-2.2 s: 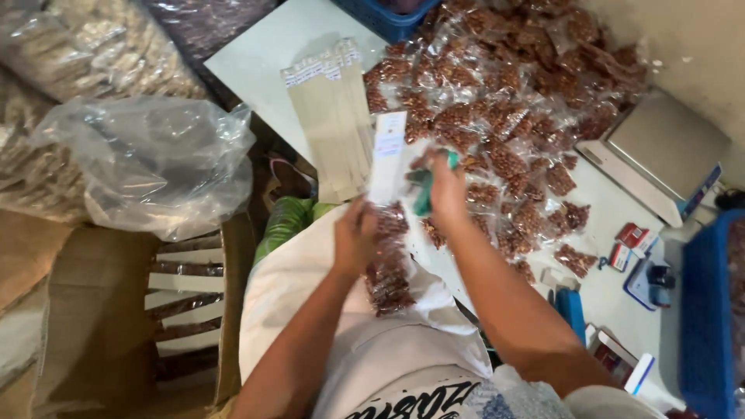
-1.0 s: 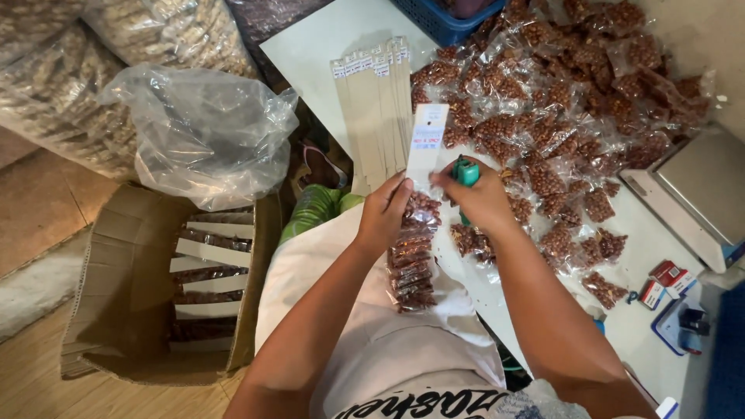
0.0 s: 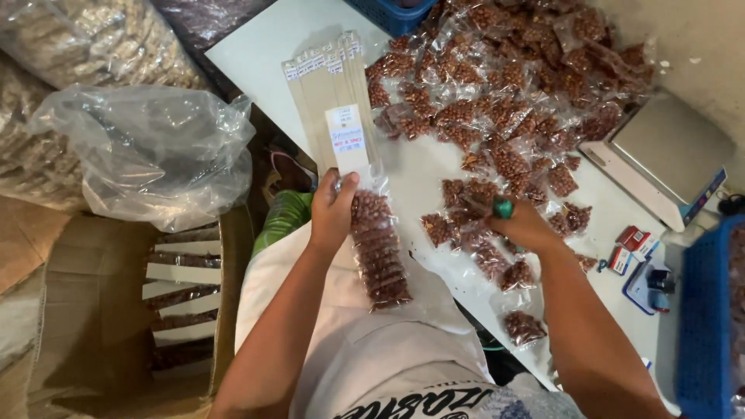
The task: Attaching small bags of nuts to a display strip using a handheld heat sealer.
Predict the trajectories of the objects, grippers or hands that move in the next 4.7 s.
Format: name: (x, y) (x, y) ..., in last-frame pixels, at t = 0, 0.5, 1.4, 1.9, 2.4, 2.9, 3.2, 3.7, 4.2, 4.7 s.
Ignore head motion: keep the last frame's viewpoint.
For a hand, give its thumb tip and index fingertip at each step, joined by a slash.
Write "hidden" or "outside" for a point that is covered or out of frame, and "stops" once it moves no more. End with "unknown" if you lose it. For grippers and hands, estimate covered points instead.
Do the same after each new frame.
green handheld stapler: (502, 209) (430, 153) (441, 141) (508, 210) (547, 250) (482, 249) (413, 139) (426, 188) (470, 179) (420, 229)
cardboard display strip: (365, 204) (386, 201) (372, 217) (82, 313) hidden hidden hidden hidden hidden hidden
cardboard display strip: hidden hidden hidden hidden hidden hidden (318, 130) (312, 146) (312, 116) (347, 133)
small bag of nuts: (477, 198) (387, 196) (375, 219) hidden hidden hidden hidden hidden hidden hidden
small bag of nuts: hidden hidden hidden hidden hidden hidden hidden hidden (433, 184) (378, 263)
left hand: (358, 173)/(355, 179) (367, 161)/(384, 158) (371, 198)/(375, 191) (79, 318)/(67, 344) (318, 202)/(310, 192) (343, 167)/(320, 170) (335, 179)/(321, 183) (313, 191)/(320, 188) (333, 215)/(336, 213) (357, 205)/(357, 203)
right hand: (481, 232)/(487, 221) (390, 160)/(403, 154) (462, 99)/(445, 99) unknown

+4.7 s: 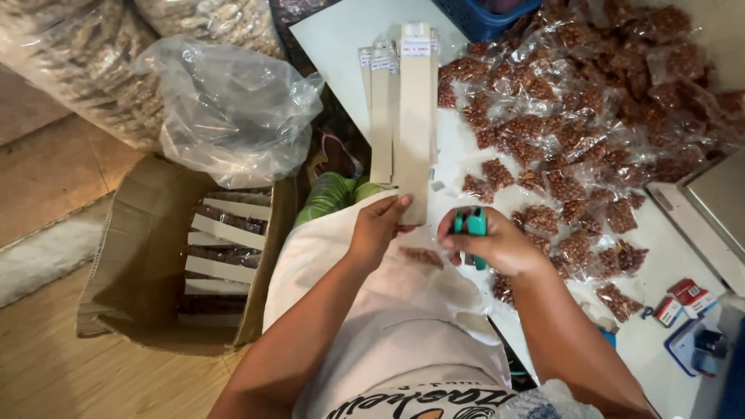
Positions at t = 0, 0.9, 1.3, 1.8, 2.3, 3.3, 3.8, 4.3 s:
green handheld stapler: (473, 230) (475, 190) (454, 183) (487, 179) (478, 192) (470, 175) (481, 204) (493, 198)
cardboard display strip: (416, 126) (409, 108) (420, 100) (406, 106) (440, 99) (498, 100) (387, 132) (383, 126)
small bag of nuts: (424, 255) (427, 227) (431, 220) (418, 223) hidden hidden hidden hidden
small bag of nuts: hidden hidden hidden (477, 179) (431, 227) (439, 220) (404, 229) (394, 214)
small bag of nuts: hidden hidden hidden hidden hidden hidden (476, 178) (455, 213)
left hand: (410, 196)/(409, 195) (420, 201)/(423, 191) (427, 200)/(424, 180) (401, 192)/(404, 186) (411, 193)/(416, 178) (426, 208)/(428, 184) (394, 197)/(393, 202) (392, 190)/(391, 187)
right hand: (441, 241)/(439, 233) (444, 206)/(454, 194) (440, 126)/(458, 155) (470, 187)/(491, 180) (456, 211)/(456, 199) (483, 137)/(473, 144) (473, 213)/(481, 193) (472, 207)/(469, 197)

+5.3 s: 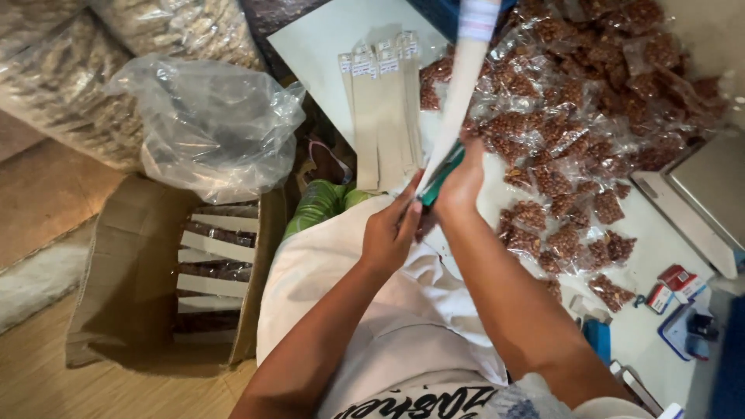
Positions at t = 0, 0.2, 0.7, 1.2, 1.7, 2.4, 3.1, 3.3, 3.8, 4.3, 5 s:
green handheld stapler: (441, 177) (426, 173) (467, 170) (489, 193) (450, 200) (437, 185) (501, 171) (478, 195) (451, 194) (447, 190) (518, 196)
cardboard display strip: (458, 99) (449, 101) (388, 183) (414, 205) (404, 168) (438, 137) (393, 192) (396, 190) (413, 174) (442, 166) (400, 192)
small bag of nuts: (425, 221) (412, 220) (400, 249) (410, 257) hidden hidden hidden hidden hidden hidden hidden
small bag of nuts: hidden hidden hidden (472, 196) (413, 235) (420, 234) (405, 244) (405, 244) hidden hidden hidden
small bag of nuts: hidden hidden hidden hidden hidden hidden (472, 198) (435, 216) (415, 234) (427, 238) (408, 238)
left hand: (414, 206)/(418, 175) (402, 210)/(403, 199) (395, 219)/(390, 226) (411, 217)/(408, 230) (393, 206)/(402, 207) (411, 212)/(413, 182) (398, 214)/(382, 212) (408, 222)/(394, 206) (401, 209)/(404, 200) (418, 222)/(421, 197) (398, 210)/(393, 214)
right hand: (468, 131)/(455, 159) (438, 134)/(426, 149) (467, 187)/(459, 152) (478, 206)/(486, 202) (430, 217)/(432, 210) (447, 139)/(440, 159) (477, 183)/(492, 174) (460, 208)/(456, 195) (428, 200)/(434, 196) (459, 153)/(449, 174) (513, 206)/(522, 200)

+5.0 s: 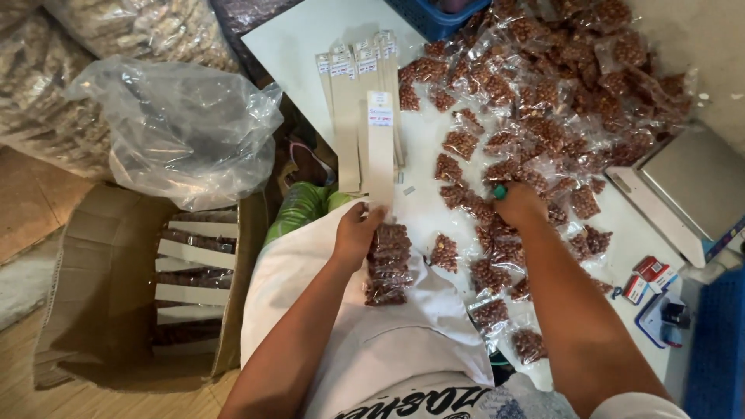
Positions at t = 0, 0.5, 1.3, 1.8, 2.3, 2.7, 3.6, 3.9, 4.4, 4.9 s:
green handheld stapler: (499, 192) (434, 194) (416, 181) (463, 207) (453, 194) (440, 191) (453, 179) (426, 170) (484, 181) (481, 180)
cardboard display strip: (382, 192) (385, 186) (408, 183) (375, 212) (397, 189) (399, 191) (406, 194) (414, 190) (372, 198) (388, 192)
small bag of nuts: hidden (402, 237) (400, 234) (386, 221) hidden hidden hidden hidden hidden hidden
small bag of nuts: hidden hidden hidden (454, 193) (407, 218) (404, 214) (408, 217) (414, 220) (382, 216) (390, 218)
small bag of nuts: hidden hidden hidden hidden hidden hidden hidden hidden (450, 168) (429, 201)
left hand: (380, 211)/(375, 215) (382, 213)/(383, 205) (392, 207)/(393, 183) (369, 205)/(372, 206) (386, 198)/(390, 186) (393, 199)/(393, 184) (390, 197)/(393, 183) (400, 201)/(402, 175) (369, 190)/(368, 201) (386, 189)/(383, 179)
right hand: (494, 203)/(504, 196) (420, 212)/(417, 203) (431, 140)/(421, 154) (467, 217)/(475, 200) (433, 192)/(435, 193) (415, 186)/(420, 188) (437, 154)/(435, 162) (437, 124)/(428, 137) (457, 191)/(485, 189) (458, 192)/(453, 180)

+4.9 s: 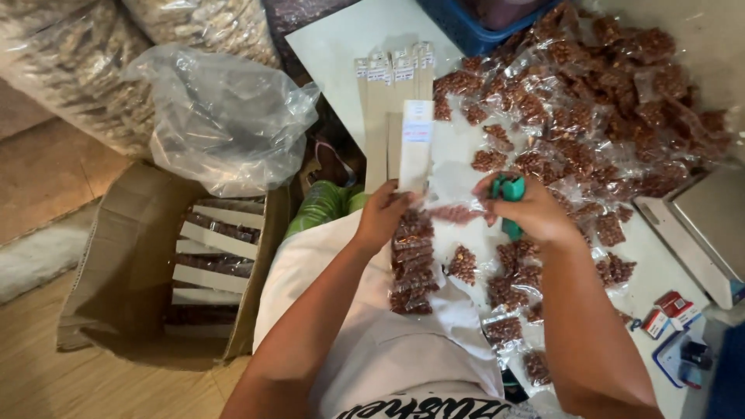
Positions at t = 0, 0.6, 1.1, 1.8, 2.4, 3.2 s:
green handheld stapler: (509, 198) (475, 177) (455, 171) (514, 204) (469, 173) (490, 132)
cardboard display strip: (412, 200) (429, 202) (430, 204) (412, 208) (426, 206) (408, 215)
small bag of nuts: (454, 213) (431, 219) (436, 217) (416, 214) hidden hidden
small bag of nuts: hidden hidden hidden (456, 210) (431, 211) (416, 203)
left hand: (411, 197)/(409, 187) (417, 197)/(421, 180) (425, 207)/(429, 188) (413, 187)/(405, 183) (423, 186)/(424, 174) (410, 186)/(407, 180)
right hand: (484, 207)/(480, 194) (464, 160)/(456, 168) (476, 134)/(462, 150) (483, 208)/(486, 197) (441, 179)/(451, 179) (477, 115)/(485, 121)

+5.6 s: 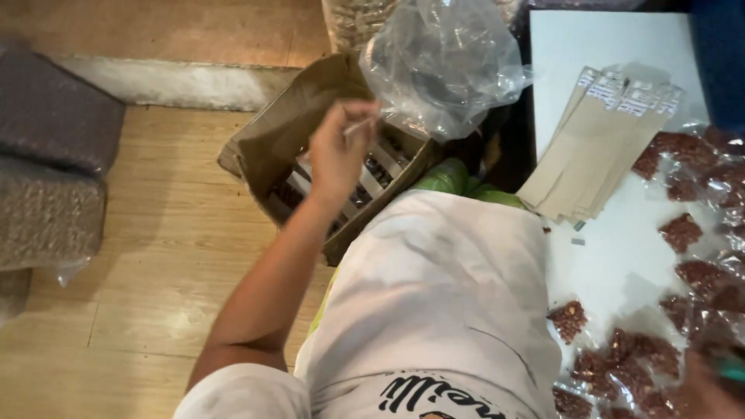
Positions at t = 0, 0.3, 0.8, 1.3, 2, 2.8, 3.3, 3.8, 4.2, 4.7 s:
green handheld stapler: (729, 368) (583, 330) (516, 300) (512, 230) (555, 266) (605, 379) (612, 372) (700, 397) (573, 374) (613, 323)
cardboard display strip: (349, 134) (346, 167) stops
cardboard display strip: hidden hidden hidden hidden hidden hidden (555, 143) (553, 151) (591, 168) (653, 213)
small bag of nuts: hidden hidden hidden hidden hidden hidden hidden (605, 348) (590, 345) (545, 310)
left hand: (369, 126)/(373, 113) (532, 264)/(531, 243) (508, 281)/(501, 291) (493, 222)/(495, 232) (526, 247)/(524, 262) (528, 222)/(522, 181) (517, 191)/(499, 183) (517, 189)/(507, 190) (532, 234)/(537, 230) (573, 272)/(562, 266)
right hand: (716, 347)/(725, 336) (598, 301)/(592, 296) (568, 329)/(554, 309) (581, 256)/(588, 250) (514, 262)/(520, 242) (581, 370)/(597, 373) (589, 373)/(633, 352) (670, 382)/(682, 383) (573, 379)/(588, 371) (578, 324)/(586, 315)

